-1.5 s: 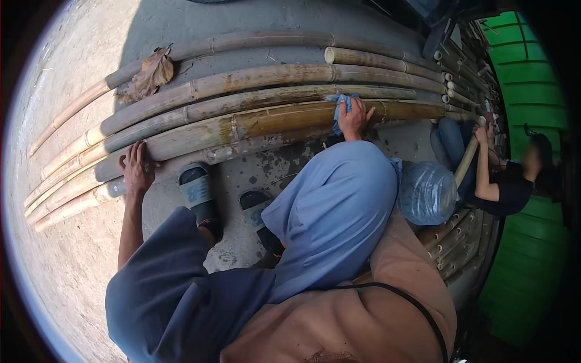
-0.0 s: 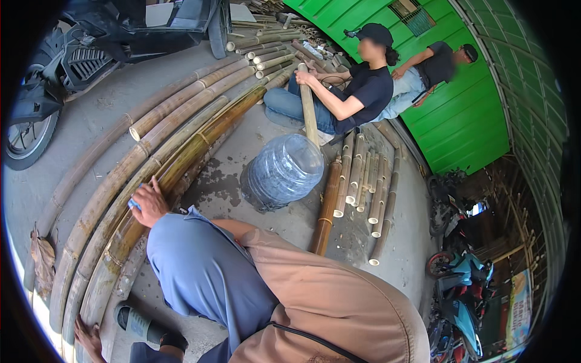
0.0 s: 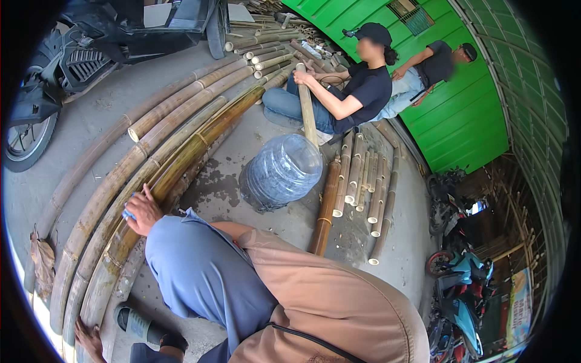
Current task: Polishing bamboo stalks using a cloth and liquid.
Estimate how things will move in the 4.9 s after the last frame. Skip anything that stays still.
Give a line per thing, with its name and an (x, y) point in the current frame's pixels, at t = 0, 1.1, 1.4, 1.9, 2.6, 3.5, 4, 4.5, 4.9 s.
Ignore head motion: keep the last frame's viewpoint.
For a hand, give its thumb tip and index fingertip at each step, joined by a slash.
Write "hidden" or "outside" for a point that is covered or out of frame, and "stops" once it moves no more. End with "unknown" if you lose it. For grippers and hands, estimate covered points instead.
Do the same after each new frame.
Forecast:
blue cloth: (128, 214) (117, 219) (118, 229) (159, 172) (131, 209) (111, 239) (146, 183) (140, 191) (126, 212)
long thick bamboo pole, half wet brown: (123, 241) (109, 244) (114, 250) (121, 246) (117, 250) (120, 244) (121, 236) stops
left hand: (95, 331)/(75, 317) (90, 335)/(69, 318) (97, 331)/(74, 313) (103, 329)/(79, 308) (102, 320)/(78, 307) stops
right hand: (128, 221)/(128, 210) (119, 226)/(119, 218) (119, 230)/(119, 219) (159, 179)/(160, 171) (133, 209)/(134, 201) (117, 242)/(115, 234) (144, 189)/(147, 183) (138, 195)/(140, 188) (127, 215)/(128, 207)

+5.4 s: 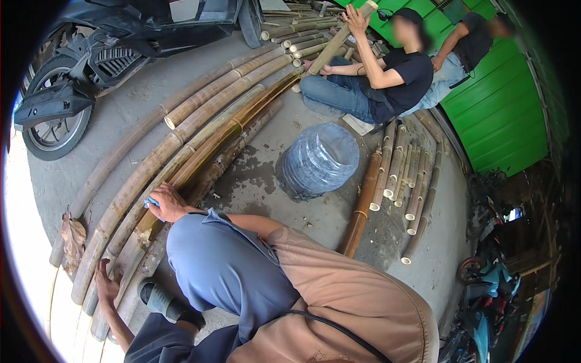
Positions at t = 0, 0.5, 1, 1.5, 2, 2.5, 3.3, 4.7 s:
blue cloth: (151, 201) (173, 176) (151, 205) (162, 205) (162, 205) (162, 205) (155, 218) hidden
left hand: (120, 279)/(108, 266) (124, 302)/(105, 279) (126, 303)/(105, 284) (122, 308)/(101, 287) outside/(97, 359) outside (135, 290)/(114, 275) (132, 296)/(115, 282)
right hand: (149, 206)/(152, 201) (171, 184)/(173, 178) (153, 213)/(152, 201) (280, 125)/(281, 122) (297, 178)/(293, 179) (312, 179)/(309, 181) (152, 215)/(153, 210) (146, 224)/(145, 221)

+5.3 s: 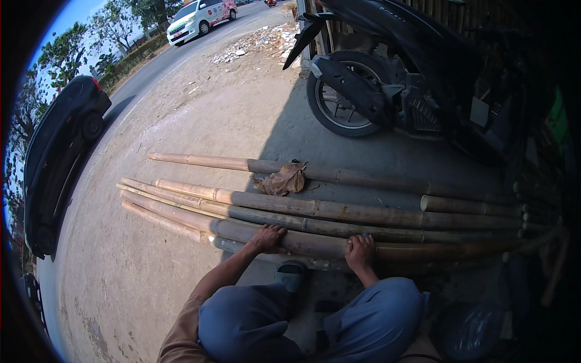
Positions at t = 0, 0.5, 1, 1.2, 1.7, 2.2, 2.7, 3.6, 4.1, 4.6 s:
blue cloth: (352, 240) (373, 241) (392, 241) (395, 243) (400, 247) hidden hidden hidden hidden (463, 255)
long thick bamboo pole, half wet brown: (345, 248) (352, 251) (352, 249) (353, 250) (355, 251) (346, 248) (352, 252) (358, 256) (360, 257) (362, 260)
left hand: (288, 257)/(286, 232) (285, 253)/(280, 230) (280, 252)/(276, 227) (280, 253)/(276, 227) (277, 252)/(274, 229) (276, 246)/(274, 226) (278, 253)/(276, 228) (281, 254)/(278, 227) (281, 255)/(277, 229) (279, 254)/(274, 230)
right hand: (356, 243)/(357, 241) (416, 242)/(417, 241) (396, 245)/(397, 240) (414, 243)/(414, 241) (404, 246)/(406, 243) (354, 243)/(357, 240) (378, 244)/(379, 243) (383, 238)/(388, 235) (373, 240)/(376, 241) (458, 255)/(460, 253)

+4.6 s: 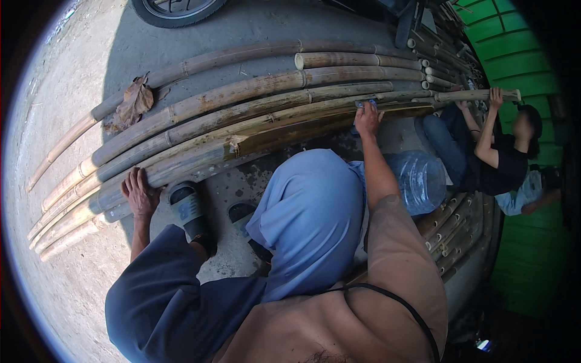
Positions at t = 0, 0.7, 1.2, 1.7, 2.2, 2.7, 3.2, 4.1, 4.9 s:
blue cloth: (365, 105) (290, 113) (253, 125) (260, 126) (260, 123) (304, 107) (434, 204) (447, 178) (280, 122)
long thick bamboo pole, half wet brown: (250, 143) (243, 141) (238, 142) (238, 142) (238, 143) (241, 140) (239, 137) (239, 137) (242, 143)
left hand: (163, 187)/(142, 167) (158, 189)/(140, 164) (161, 190)/(142, 163) (161, 189)/(142, 163) (161, 191)/(142, 165) (157, 187)/(141, 161) (127, 208)/(123, 185) (94, 246)/(85, 227) (119, 199)/(118, 180)
right hand: (359, 106)/(360, 104) (290, 119)/(290, 113) (258, 138)/(242, 131) (263, 140)/(248, 131) (261, 134)/(250, 126) (303, 120)/(302, 112) (433, 176)/(431, 178) (439, 173)/(436, 163) (277, 119)/(281, 111)

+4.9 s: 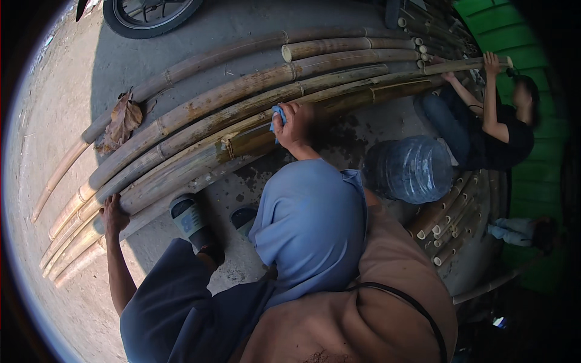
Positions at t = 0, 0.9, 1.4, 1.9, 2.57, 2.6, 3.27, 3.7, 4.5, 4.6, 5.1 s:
blue cloth: (277, 120) (270, 130) (282, 75) (246, 98) (262, 76) (257, 79) (277, 85) (190, 135) (256, 99) (286, 84) (173, 146)
long thick bamboo pole, half wet brown: (241, 144) (216, 151) (244, 104) (222, 117) (218, 123) (216, 124) (210, 134) (202, 135) (203, 132) (202, 134) (202, 129)
left hand: (124, 215)/(120, 196) (105, 226)/(102, 209) (129, 206)/(123, 185) (138, 200)/(130, 179) (151, 204)/(133, 186) (154, 203)/(134, 185) (168, 192)/(146, 171) (170, 181)/(145, 160) (168, 186)/(145, 164) stops
right hand: (274, 117)/(278, 108) (274, 142)/(262, 117) (283, 92)/(279, 63) (240, 89)/(244, 82) (261, 76)/(265, 72) (256, 80)/(260, 74) (276, 75)/(280, 72) (191, 130)/(195, 121) (253, 85)/(255, 81) (280, 71)/(283, 68) (175, 139)/(178, 130)

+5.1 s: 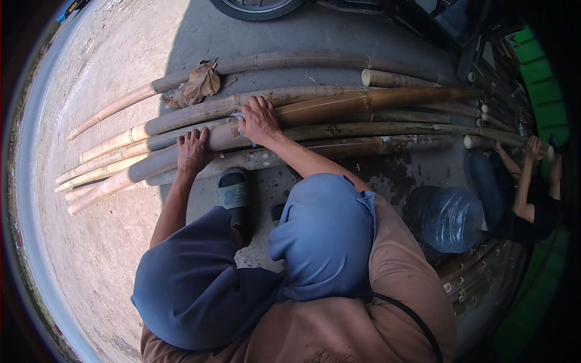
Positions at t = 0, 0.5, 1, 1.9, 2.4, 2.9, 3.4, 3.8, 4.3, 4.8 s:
blue cloth: (241, 123) (310, 94) (328, 100) (356, 99) (279, 111) (312, 96) (349, 98) (306, 100) (368, 96) (307, 86)
long thick bamboo pole, half wet brown: (271, 120) (260, 124) (256, 119) (263, 123) (263, 124) (261, 124) (260, 126) (260, 125) (263, 127) (208, 113)
left hand: (222, 158)/(208, 129) (222, 156)/(209, 125) (215, 151)/(209, 124) (221, 155)/(214, 129) (223, 156)/(213, 131) (225, 156)/(215, 131) (226, 156)/(215, 131) (226, 154)/(215, 130) (226, 157)/(216, 131) (152, 154)/(136, 136)
right hand: (247, 119)/(251, 111) (311, 93)/(313, 91) (328, 94)/(329, 87) (357, 90)/(359, 89) (285, 107)/(286, 102) (316, 97)/(319, 95) (351, 96)/(353, 91) (311, 102)/(313, 97) (368, 99)/(371, 91) (319, 91)/(316, 84)

